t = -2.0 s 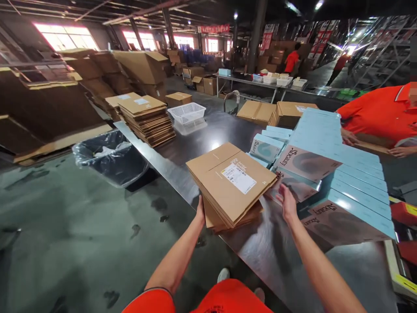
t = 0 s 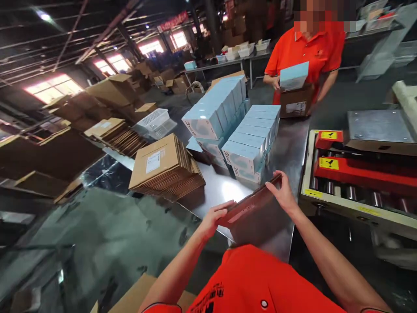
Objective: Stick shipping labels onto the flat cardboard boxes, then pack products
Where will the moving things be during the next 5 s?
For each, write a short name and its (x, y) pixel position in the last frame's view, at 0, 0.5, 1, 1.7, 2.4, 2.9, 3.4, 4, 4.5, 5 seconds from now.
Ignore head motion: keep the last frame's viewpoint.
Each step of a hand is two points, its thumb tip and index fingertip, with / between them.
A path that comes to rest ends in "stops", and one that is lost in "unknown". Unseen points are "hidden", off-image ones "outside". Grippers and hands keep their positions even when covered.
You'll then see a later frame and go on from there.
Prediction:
brown cardboard box with shipping label: (255, 216) (259, 222) (256, 222) (229, 204) (228, 192) (203, 202) (224, 201) (224, 202) (220, 204) (219, 199)
light blue product box: (241, 159) (241, 159) (241, 159) (241, 159) (241, 159) (241, 159) (244, 154) (233, 176) (230, 180) (227, 160)
left hand: (227, 210)/(233, 203) (235, 214)/(240, 218) (246, 213)/(229, 189) (203, 207)/(216, 207) unknown
right hand: (269, 182)/(276, 171) (263, 209)/(266, 189) (274, 222)/(268, 217) (248, 196)/(243, 188) (237, 180)/(238, 182) (210, 209)/(208, 188) (228, 155)/(226, 142) (233, 179)/(232, 166) (232, 181)/(230, 166) (228, 172)/(244, 154)

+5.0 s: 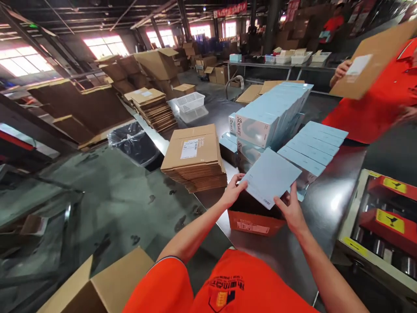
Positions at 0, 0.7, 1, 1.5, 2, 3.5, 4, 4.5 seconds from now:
brown cardboard box with shipping label: (254, 221) (245, 219) (250, 210) (249, 211) (252, 216) (263, 226) (267, 223) (302, 242)
light blue product box: (270, 177) (266, 187) (271, 184) (271, 184) (259, 189) (265, 226) hidden hidden
left hand: (247, 180)/(248, 176) (225, 191)/(228, 188) (232, 191)/(234, 181) (232, 190)/(234, 181) (234, 192)/(236, 185) (252, 220)/(246, 204) (261, 206)/(247, 192) (287, 227)/(269, 214)
right hand: (274, 195)/(294, 179) (270, 203)/(289, 184) (276, 200)/(295, 183) (276, 199)/(294, 183) (275, 211)/(268, 188) (285, 221)/(274, 214) (290, 228)/(281, 217) (322, 240)/(325, 226)

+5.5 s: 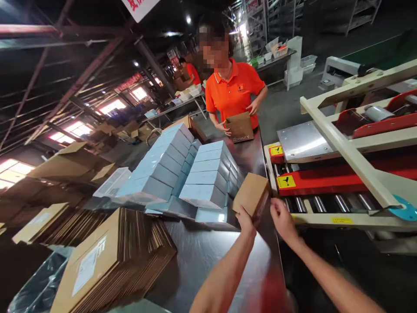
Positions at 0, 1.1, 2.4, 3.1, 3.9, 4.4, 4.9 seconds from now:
brown cardboard box with shipping label: (90, 263) (90, 263) (57, 283) (203, 299) (204, 285) (183, 292) (192, 290)
light blue product box: (212, 217) (212, 217) (212, 217) (212, 217) (212, 217) (212, 217) (209, 208)
left hand: (238, 207)/(238, 209) (259, 267)/(263, 255) outside outside/(146, 307) (169, 285)/(179, 266) (138, 302)/(153, 280) (142, 291)/(158, 270)
right hand: (267, 201)/(264, 193) (249, 253)/(244, 244) (107, 292)/(112, 267) (198, 260)/(212, 225) (220, 248)/(216, 250) (179, 304)/(176, 299) (197, 233)/(199, 224)

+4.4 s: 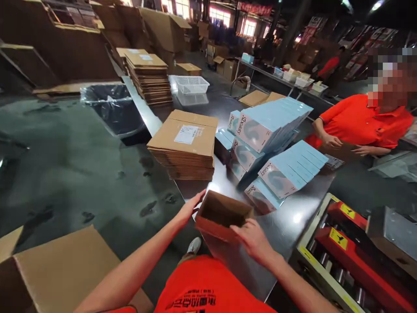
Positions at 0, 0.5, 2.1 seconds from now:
brown cardboard box with shipping label: (223, 221) (230, 220) (240, 236)
light blue product box: (262, 197) (266, 192) (236, 229)
left hand: (206, 198)/(211, 193) (215, 196)/(219, 191) (231, 220)/(226, 225)
right hand: (242, 233)/(234, 226) (267, 205)/(267, 199) (253, 230)/(261, 210)

